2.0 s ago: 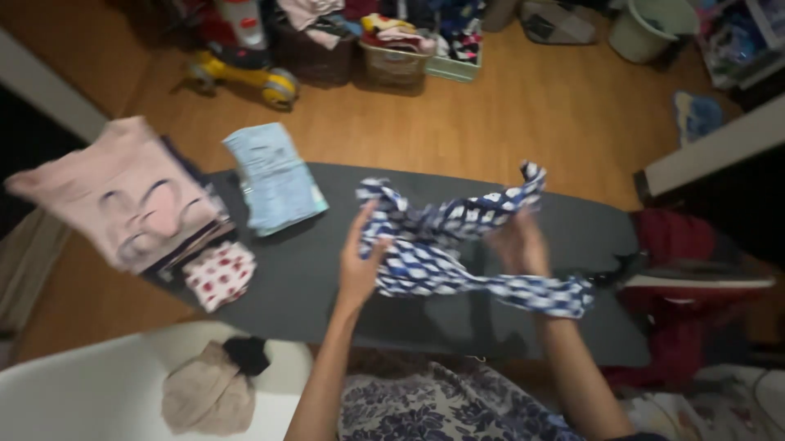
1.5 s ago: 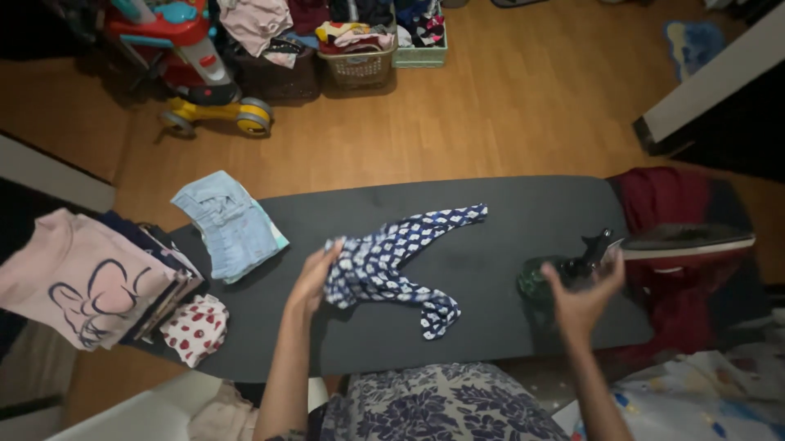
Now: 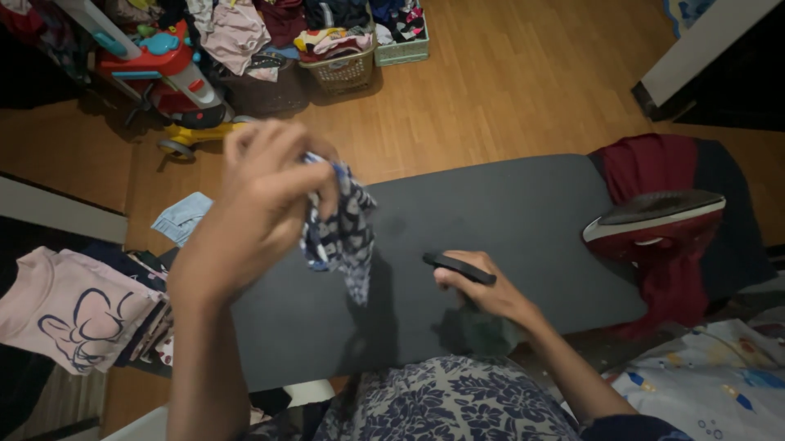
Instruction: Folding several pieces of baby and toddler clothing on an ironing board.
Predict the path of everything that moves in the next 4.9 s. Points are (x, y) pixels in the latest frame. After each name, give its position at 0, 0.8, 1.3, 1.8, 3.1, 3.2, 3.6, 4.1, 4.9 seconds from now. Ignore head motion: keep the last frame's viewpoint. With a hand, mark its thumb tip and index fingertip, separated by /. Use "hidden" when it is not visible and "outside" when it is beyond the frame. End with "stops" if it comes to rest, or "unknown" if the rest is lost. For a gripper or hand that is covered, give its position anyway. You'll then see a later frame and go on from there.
navy and white patterned baby pants: (343, 227) (436, 201) (364, 264) (341, 287) (348, 268) (344, 268) (344, 273) (332, 268) (354, 263)
green spray bottle with black nozzle: (478, 312) (565, 259) stops
left hand: (302, 197)/(322, 211) (461, 144)/(447, 141) (274, 254)/(262, 248) (284, 320)/(286, 318) (277, 306)/(277, 307) (269, 309)/(272, 310) (267, 317)/(264, 314) (332, 303)/(322, 277) (358, 285)/(345, 249)
right hand: (437, 272)/(448, 286) (561, 238)/(597, 215) (543, 294)/(557, 295) (456, 309)/(468, 311) (421, 222)/(433, 227) (417, 215)/(430, 221) (410, 221)/(422, 221) (346, 281)/(335, 255) (407, 221)/(424, 219)

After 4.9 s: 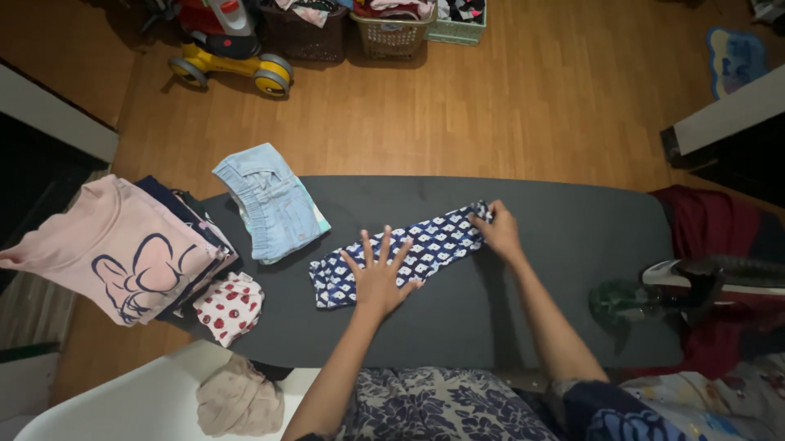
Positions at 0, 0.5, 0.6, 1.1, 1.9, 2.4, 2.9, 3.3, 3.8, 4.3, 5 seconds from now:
navy and white patterned baby pants: (411, 252) (383, 265) (383, 264) (422, 250) (424, 240) (392, 238) (290, 199) (287, 200) (277, 192) stops
left hand: (422, 279)/(415, 239) (338, 286)/(301, 281) (339, 285)/(302, 283) (405, 275)/(372, 261) (435, 273)/(432, 243) (400, 251)/(352, 211) (289, 223)/(254, 211) (295, 233)/(285, 214) (327, 302)/(314, 288) (322, 437)/(307, 431) (229, 437)/outside
right hand: (470, 219)/(488, 220) (431, 253)/(437, 227) (436, 245)/(440, 227) (433, 244)/(422, 236) (444, 225)/(461, 218) (392, 233)/(400, 211) (261, 166)/(267, 159) (253, 155)/(267, 150) (268, 227)/(256, 187) (243, 289)/(239, 265) (309, 364)/(320, 365)

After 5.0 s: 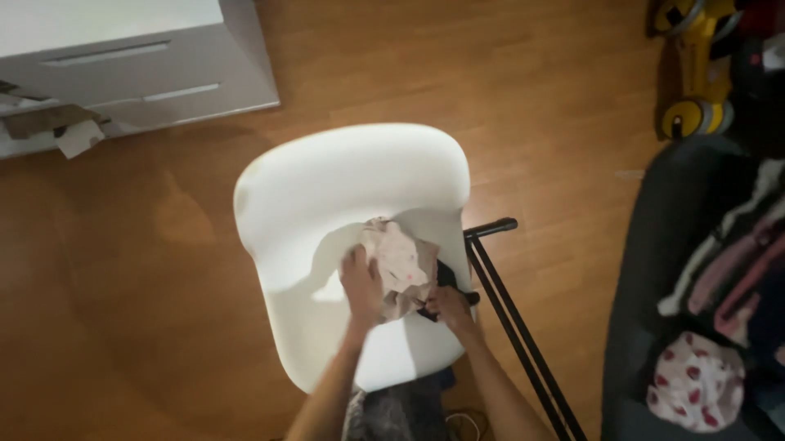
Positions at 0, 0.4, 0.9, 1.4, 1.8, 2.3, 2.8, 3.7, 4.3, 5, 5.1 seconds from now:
cream long-sleeved baby dress with pink dots: (396, 267) (468, 383) outside outside outside outside outside outside outside outside outside
left hand: (373, 261)/(364, 248) (435, 374)/(420, 341) (528, 425)/(526, 384) outside outside outside outside outside outside/(537, 440) (744, 425)/(734, 413) (751, 426)/(741, 415)
right hand: (433, 297)/(429, 305) (474, 351)/(446, 352) outside/(656, 430) outside outside outside outside outside outside outside outside

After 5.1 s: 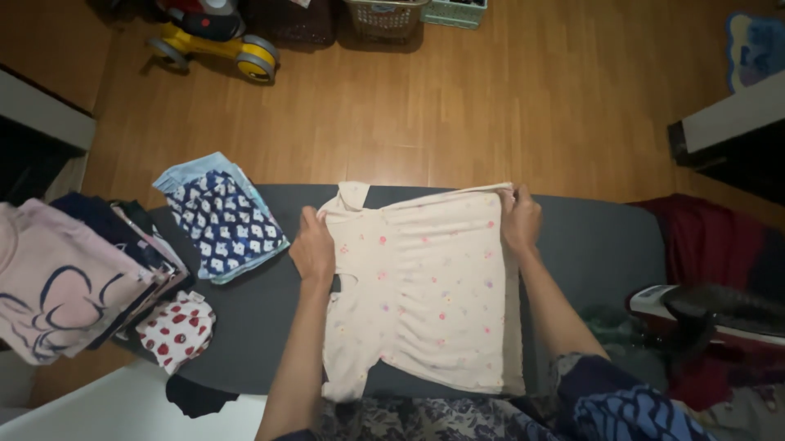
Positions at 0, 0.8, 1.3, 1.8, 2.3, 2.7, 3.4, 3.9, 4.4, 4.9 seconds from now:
green spray bottle with black nozzle: (613, 327) (613, 327) (598, 322) (506, 397) (529, 348) (586, 300) (597, 290) stops
cream long-sleeved baby dress with pink dots: (417, 292) (423, 292) (411, 307) (411, 308) (411, 308) (412, 305) (416, 320) (408, 275) stops
left hand: (326, 213)/(315, 219) (379, 301)/(367, 271) (314, 329)/(307, 321) (262, 377)/(266, 363) (331, 396)/(309, 388) (333, 402)/(321, 390) (319, 418)/(303, 421) (320, 309)/(295, 303) (302, 341)/(299, 333) (381, 317)/(380, 306)
right hand: (503, 187)/(511, 193) (521, 348)/(531, 324) (653, 285)/(661, 279) (453, 370)/(456, 369) (503, 300)/(497, 305) (637, 274)/(628, 266) (503, 387)/(501, 376) (505, 289)/(515, 262) (506, 317)/(501, 289) (493, 277)/(497, 269)

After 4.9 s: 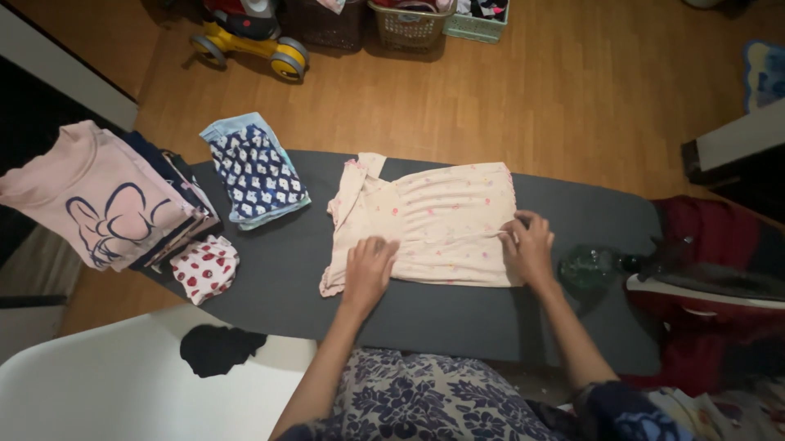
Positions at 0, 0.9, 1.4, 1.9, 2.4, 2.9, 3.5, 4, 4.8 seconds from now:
cream long-sleeved baby dress with pink dots: (423, 228) (404, 214) (400, 218) (406, 213) (417, 212) (427, 209) stops
left hand: (396, 260)/(396, 249) (337, 272)/(311, 262) (328, 282)/(311, 240) (324, 258)/(322, 243) (381, 282)/(381, 243) (383, 278)/(375, 276) (416, 270)/(419, 232) (369, 153)/(355, 152) (357, 241)/(351, 225)
right hand: (500, 237)/(504, 231) (350, 174)/(369, 169) (409, 134)/(413, 138) (370, 143)/(372, 147) (465, 226)/(468, 231) (472, 253)/(483, 245) (490, 210)/(503, 195) (491, 171)/(498, 149) (517, 222)/(517, 216)

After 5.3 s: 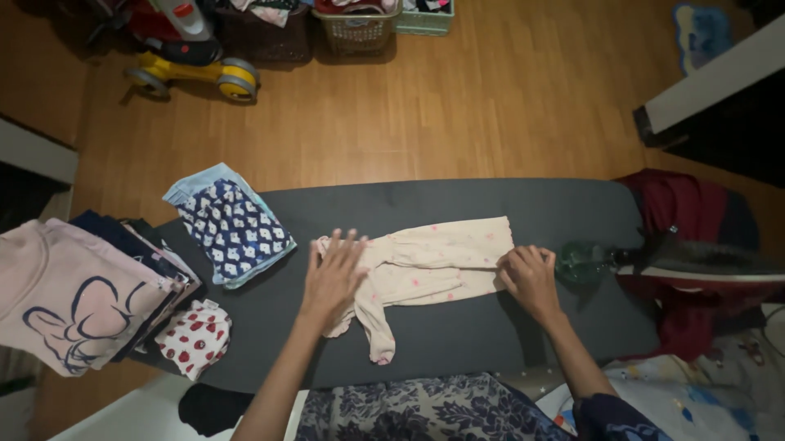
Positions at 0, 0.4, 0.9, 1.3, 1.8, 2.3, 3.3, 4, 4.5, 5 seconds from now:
cream long-sleeved baby dress with pink dots: (420, 263) (421, 267) (419, 275) (420, 279) (418, 281) (421, 278) (419, 276) (418, 269) stops
left hand: (362, 271)/(359, 242) (363, 279)/(370, 250) (359, 266)/(362, 271) (362, 270)/(364, 269) (366, 278)/(361, 273) (365, 298)/(358, 280) (363, 286)/(373, 282) (368, 261)/(365, 260) (376, 265)/(383, 252) (416, 282)/(414, 246)
right hand: (502, 272)/(504, 265) (462, 268)/(464, 240) (388, 360)/(389, 345) (394, 369)/(411, 339) (406, 363)/(418, 353) (418, 352)/(433, 344) (400, 367)/(397, 355) (455, 260)/(470, 248) (441, 256)/(453, 253) (454, 243)/(458, 241)

